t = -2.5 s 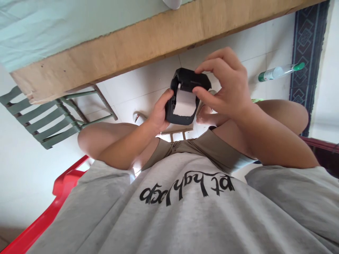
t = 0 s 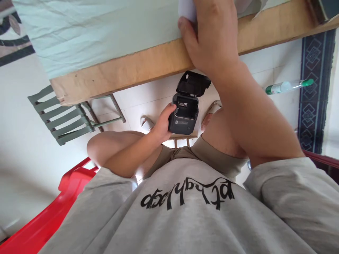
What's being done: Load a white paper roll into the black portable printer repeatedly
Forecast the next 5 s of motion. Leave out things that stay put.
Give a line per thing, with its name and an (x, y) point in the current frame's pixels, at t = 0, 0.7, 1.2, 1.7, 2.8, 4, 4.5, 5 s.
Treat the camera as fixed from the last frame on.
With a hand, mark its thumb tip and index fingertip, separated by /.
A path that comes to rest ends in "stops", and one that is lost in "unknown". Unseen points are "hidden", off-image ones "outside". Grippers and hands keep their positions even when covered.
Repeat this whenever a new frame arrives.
black portable printer: (185, 111) (191, 110) (195, 108) (195, 106) (191, 106) stops
thick white paper roll: (186, 10) (199, 102) (198, 102) (193, 108) (193, 118) (190, 119) (191, 114) (192, 115)
left hand: (178, 102)/(180, 108) (191, 107)/(189, 103) (195, 106)/(192, 101) (195, 110)/(191, 103) (195, 112)/(188, 99) (180, 89)/(188, 100) (180, 89)/(187, 99) (186, 100)/(188, 103)
right hand: (185, 26)/outside (200, 108)/(188, 93) (201, 107)/(198, 101) (193, 120)/(194, 120) (199, 110)/(200, 102) (196, 112)/(191, 89) (197, 107)/(192, 89) (200, 103)/(195, 106)

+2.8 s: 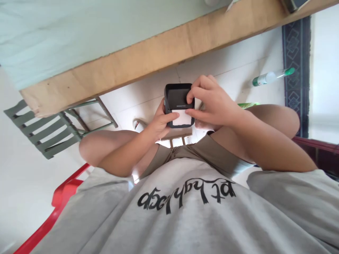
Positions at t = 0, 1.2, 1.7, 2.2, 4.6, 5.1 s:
thin white paper roll: (217, 2) hidden hidden hidden hidden (186, 96)
thick white paper roll: (182, 117) (180, 119) (180, 114) (181, 114) (168, 22) (168, 22)
left hand: (182, 112)/(176, 99) (165, 89)/(176, 99) (165, 89)/(175, 99) (173, 99)/(176, 103) (168, 100)/(174, 105) (171, 97)/(177, 102)
right hand: (187, 109)/(187, 100) (184, 111)/(177, 88) (184, 106)/(178, 89) (187, 102)/(184, 105) unknown

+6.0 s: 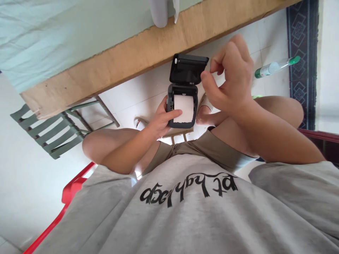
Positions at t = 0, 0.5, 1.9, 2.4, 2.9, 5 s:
black portable printer: (183, 102) (180, 102) (179, 105) stops
thin white paper roll: (183, 107) (183, 115) (179, 117) (179, 117) hidden hidden
left hand: (186, 110)/(177, 98) (183, 110)/(174, 97) (162, 87)/(175, 96) (161, 87)/(174, 97) unknown
right hand: (202, 75)/(207, 77) (195, 84)/(192, 73) (180, 109)/(178, 82) (180, 107)/(175, 83) (180, 114)/(170, 86) unknown

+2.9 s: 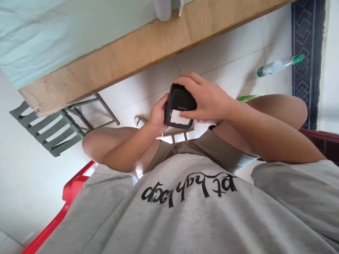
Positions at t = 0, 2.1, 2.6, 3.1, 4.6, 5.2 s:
thick white paper roll: (163, 10) (163, 10) (165, 17) (166, 25) (180, 92) (180, 98)

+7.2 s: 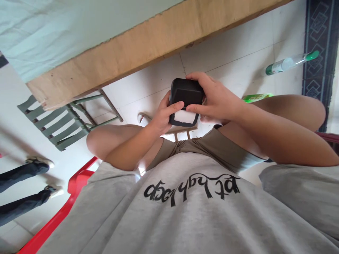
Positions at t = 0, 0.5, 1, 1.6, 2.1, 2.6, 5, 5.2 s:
thick white paper roll: (185, 117) (184, 115) (184, 113) (183, 115) (187, 105) (187, 103) (162, 5) (162, 5)
left hand: (185, 99)/(182, 94) (178, 91)/(182, 94) (168, 82)/(180, 92) (169, 82)/(178, 93) (175, 88)/(183, 94) (178, 89)/(181, 96) (170, 87)/(178, 96) (170, 87)/(179, 96)
right hand: (186, 107)/(183, 79) (186, 107)/(184, 78) (186, 105)/(184, 77) (185, 110)/(181, 79) (195, 97)/(193, 79) (195, 91)/(194, 91) unknown

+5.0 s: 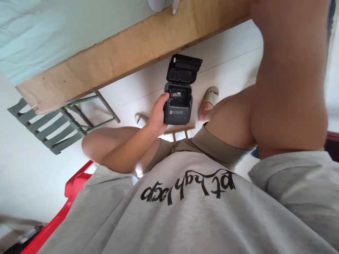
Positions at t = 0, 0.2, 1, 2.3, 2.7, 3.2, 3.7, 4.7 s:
black portable printer: (179, 99) (179, 99) (182, 99) (185, 99) (188, 102) (185, 105) stops
thin white paper roll: hidden (241, 19) (189, 87) (185, 103) (188, 114) (183, 119) stops
left hand: (167, 88)/(175, 97) (167, 88)/(176, 97) (174, 89)/(180, 95) (187, 105)/(180, 96) (191, 107)/(185, 97) (184, 100)/(182, 97) (170, 89)/(182, 96) (172, 87)/(180, 97)

